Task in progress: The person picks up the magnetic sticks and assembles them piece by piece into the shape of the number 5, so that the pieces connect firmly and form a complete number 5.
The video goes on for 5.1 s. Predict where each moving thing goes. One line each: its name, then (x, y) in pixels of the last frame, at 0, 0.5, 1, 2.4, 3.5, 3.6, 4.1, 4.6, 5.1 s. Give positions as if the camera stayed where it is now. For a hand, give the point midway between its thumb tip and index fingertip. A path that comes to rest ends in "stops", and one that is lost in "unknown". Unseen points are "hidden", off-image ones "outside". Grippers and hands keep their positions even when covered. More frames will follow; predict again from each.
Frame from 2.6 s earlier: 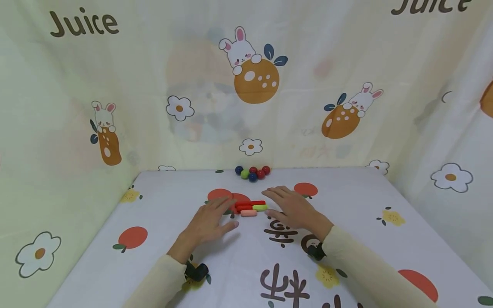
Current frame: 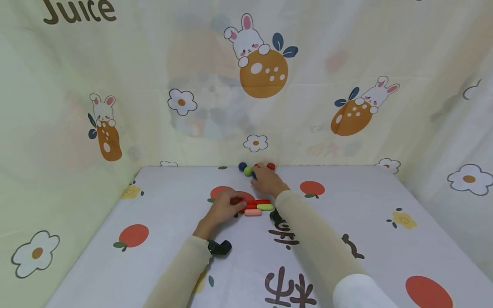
dark blue magnetic ball: (255, 175) (256, 176) (257, 178) (266, 181) (273, 192) (274, 194) (276, 200) (273, 211) (273, 220)
right hand: (260, 175) (262, 176) (262, 179) (268, 180) (276, 189) (277, 191) (279, 198) (277, 208) (276, 217)

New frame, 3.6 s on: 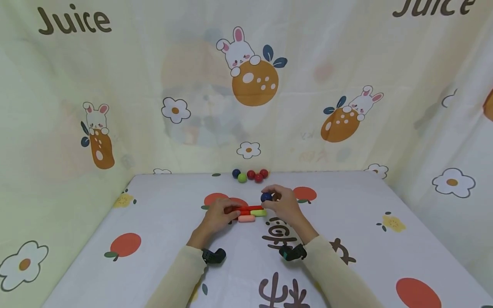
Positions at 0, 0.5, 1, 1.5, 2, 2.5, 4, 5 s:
dark blue magnetic ball: (267, 198) (268, 205) (266, 216) (266, 224) stops
left hand: (250, 207) (251, 207) (250, 206) (250, 206) (250, 207) (251, 207) (253, 218) (254, 223)
right hand: (269, 196) (272, 202) (270, 213) (269, 222) stops

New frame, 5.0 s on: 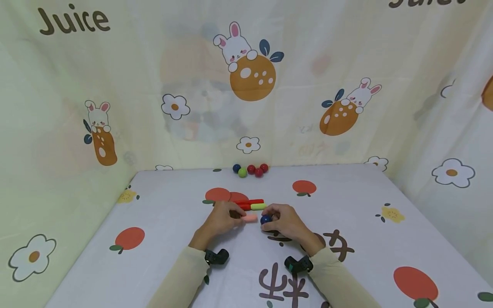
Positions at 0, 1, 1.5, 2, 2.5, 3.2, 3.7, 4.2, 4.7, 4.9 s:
dark blue magnetic ball: (236, 169) (236, 169) (236, 169) (236, 169) (236, 169) (237, 170) (231, 176) (229, 180) (224, 186) (223, 188)
left hand: (254, 216) (258, 216) (252, 199) (248, 183) (246, 176) (244, 171) (240, 178) (240, 180) (236, 186) (236, 188)

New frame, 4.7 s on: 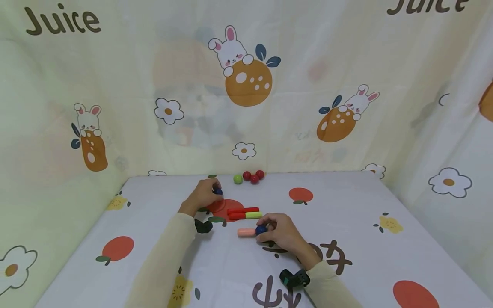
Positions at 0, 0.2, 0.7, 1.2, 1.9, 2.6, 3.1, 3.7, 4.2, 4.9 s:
dark blue magnetic ball: (218, 192) (218, 194) (219, 202) (221, 213) (225, 228) (229, 231) stops
left hand: (231, 192) (231, 194) (232, 202) (234, 213) (238, 227) (241, 229) (244, 230) (243, 228) (241, 217) (245, 203)

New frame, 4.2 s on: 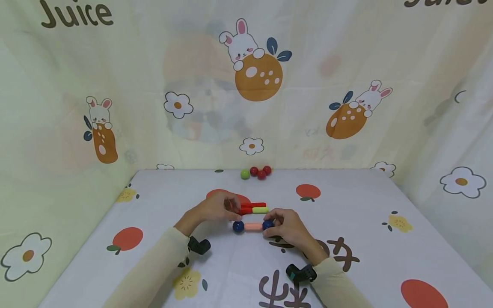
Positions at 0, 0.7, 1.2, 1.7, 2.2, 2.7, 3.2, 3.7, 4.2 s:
left hand: (249, 212) (253, 198) (251, 187) (252, 180) (255, 178) (254, 186) (255, 201) stops

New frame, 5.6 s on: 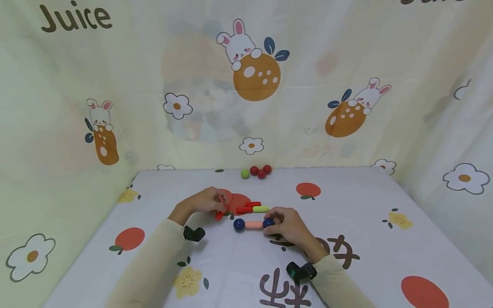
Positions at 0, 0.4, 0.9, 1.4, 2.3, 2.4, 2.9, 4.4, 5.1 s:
red magnetic stick: (220, 214) (221, 228) (229, 238) (235, 241) stops
left hand: (236, 206) (236, 218) (242, 224) (250, 223) (252, 222) (252, 222) (252, 222) (248, 178) (258, 173)

